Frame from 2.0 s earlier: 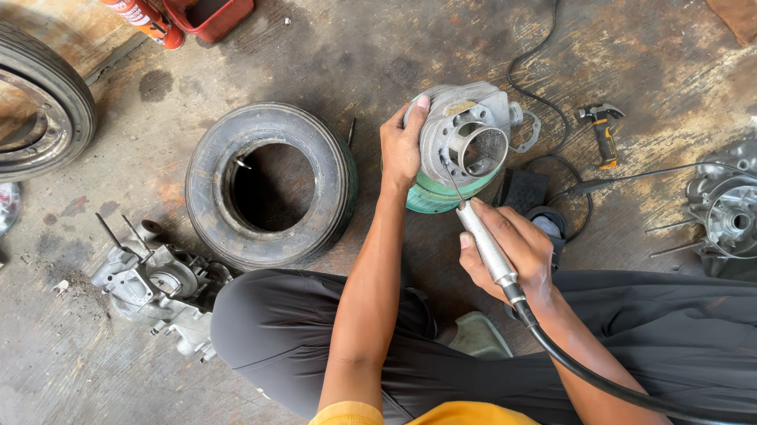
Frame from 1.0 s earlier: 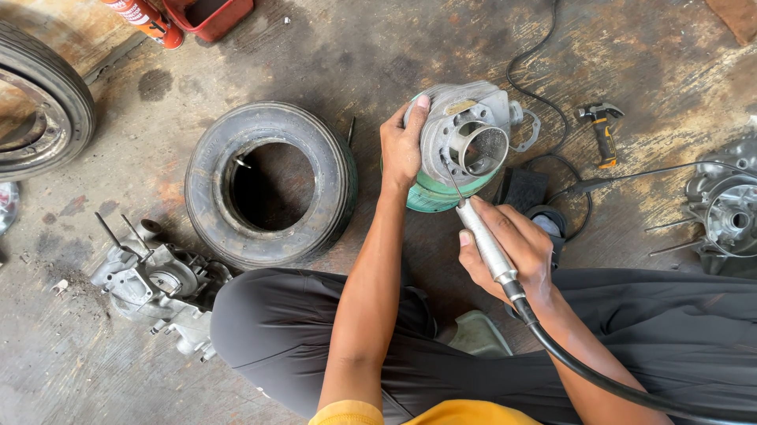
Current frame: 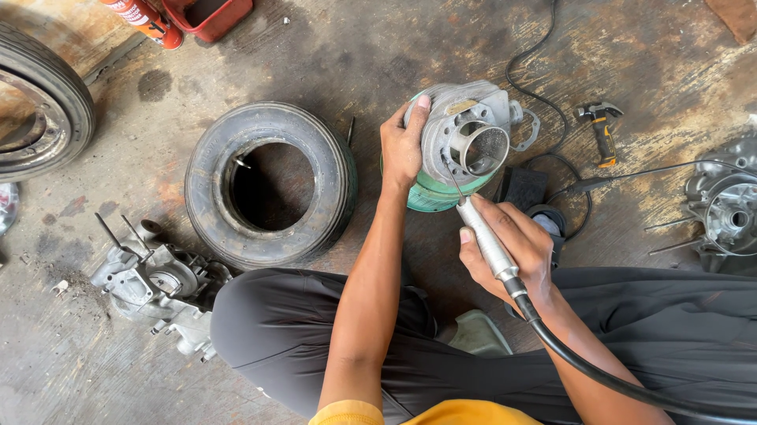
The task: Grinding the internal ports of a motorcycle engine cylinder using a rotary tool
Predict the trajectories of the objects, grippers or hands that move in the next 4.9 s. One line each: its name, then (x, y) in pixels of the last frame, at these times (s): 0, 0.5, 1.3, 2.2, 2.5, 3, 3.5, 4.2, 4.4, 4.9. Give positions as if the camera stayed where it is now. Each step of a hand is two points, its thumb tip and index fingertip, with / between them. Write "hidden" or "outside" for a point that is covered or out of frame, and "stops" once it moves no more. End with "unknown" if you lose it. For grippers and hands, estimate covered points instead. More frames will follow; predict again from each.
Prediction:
gray metal engine cylinder: (465, 132) (465, 131) (466, 131) (467, 132) (467, 132) (465, 132) (459, 134) (451, 121) (454, 122) (440, 118)
silver rotary tool with flexible shaft: (487, 238) (488, 237) (490, 235) (491, 234) (491, 234) (501, 243) (614, 279) (637, 215) (630, 211) (592, 233)
left hand: (426, 104)/(431, 104) (427, 105)/(430, 103) (428, 105)/(430, 103) (429, 105)/(431, 102) (428, 105)/(429, 101) (426, 106)/(429, 103) (414, 112)/(420, 109) (409, 112)/(416, 96) (416, 112)/(420, 95) (396, 93)/(411, 104)
right hand: (466, 223)/(469, 196) (467, 220)/(470, 195) (470, 219)/(471, 195) (469, 219)/(471, 195) (470, 218)/(470, 195) (477, 226)/(477, 203) (577, 255)/(598, 211) (622, 211)/(621, 192) (612, 207)/(615, 193) (568, 231)/(557, 207)

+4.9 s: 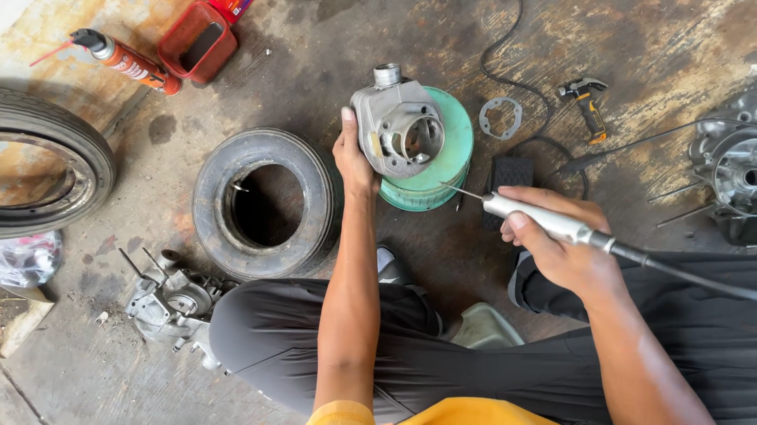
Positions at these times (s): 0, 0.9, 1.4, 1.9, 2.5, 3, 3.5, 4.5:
gray metal engine cylinder: (397, 126) (405, 126) (409, 130) stops
silver rotary tool with flexible shaft: (538, 218) (539, 223) (521, 222) (501, 222) stops
left hand: (349, 110)/(371, 117) (354, 115)/(382, 115) (363, 111)/(384, 120) (369, 111)/(388, 129) stops
right hand: (516, 219)/(502, 197) (511, 226)/(510, 192) (498, 215)/(493, 191) (483, 214)/(478, 190) stops

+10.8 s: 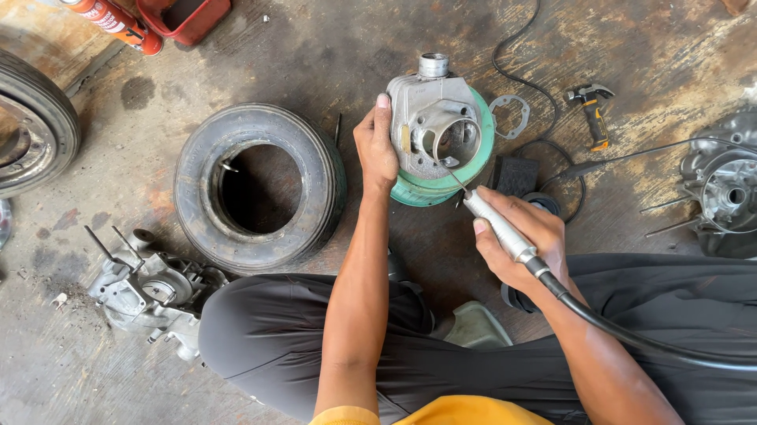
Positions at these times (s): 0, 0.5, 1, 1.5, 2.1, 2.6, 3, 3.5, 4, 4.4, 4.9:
gray metal engine cylinder: (433, 125) (434, 125) (431, 125) (433, 126) (434, 125) (433, 126) (435, 126) (435, 126) (434, 126) (434, 125) (416, 120)
silver rotary tool with flexible shaft: (500, 226) (505, 223) (509, 220) (512, 216) (509, 214) (506, 213) (506, 210) (503, 209) (504, 209) (509, 211) (586, 251)
left hand: (387, 100)/(405, 119) (388, 100)/(407, 120) (387, 97)/(405, 119) (387, 97)/(405, 120) (388, 95)/(405, 120) (387, 98)/(404, 123) (389, 97)/(404, 123) (389, 98)/(405, 123) (389, 98)/(405, 123) (389, 96)/(405, 120) (363, 99)/(382, 108)
right hand: (481, 217)/(478, 191) (488, 215)/(485, 189) (490, 210)/(487, 184) (495, 207)/(490, 184) (489, 205)/(487, 183) (486, 206)/(485, 184) (487, 202)/(484, 182) (484, 203)/(481, 180) (483, 201)/(482, 180) (488, 203)/(487, 182) (549, 241)/(559, 206)

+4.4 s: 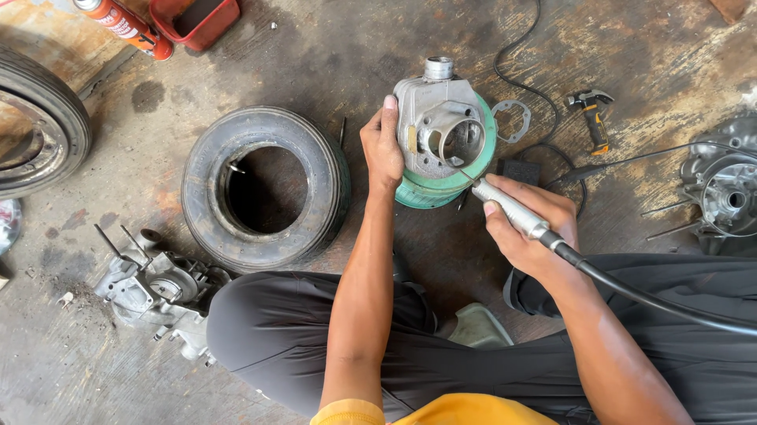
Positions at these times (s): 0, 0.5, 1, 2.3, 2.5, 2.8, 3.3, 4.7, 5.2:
gray metal engine cylinder: (438, 126) (420, 122) (411, 127) (427, 117) (426, 118) (427, 121) (428, 119) (419, 106) (417, 107)
silver rotary tool with flexible shaft: (511, 209) (586, 246) (578, 241) (555, 229) (544, 233) (540, 235) (539, 237) (583, 191) (583, 199)
left hand: (394, 98)/(410, 122) (369, 102)/(387, 111) (369, 115)/(387, 115) (396, 107)/(399, 100) (392, 103)/(395, 99) (394, 105)/(398, 100) (394, 101)/(405, 100) (359, 99)/(387, 88) (358, 103)/(387, 90)
right hand: (491, 201)/(490, 181) (550, 236)/(560, 202) (549, 239)/(552, 204) (533, 222)/(528, 196) (522, 227)/(518, 199) (517, 226)/(512, 202) (518, 229)/(512, 205) (567, 188)/(562, 168) (562, 189)/(559, 172)

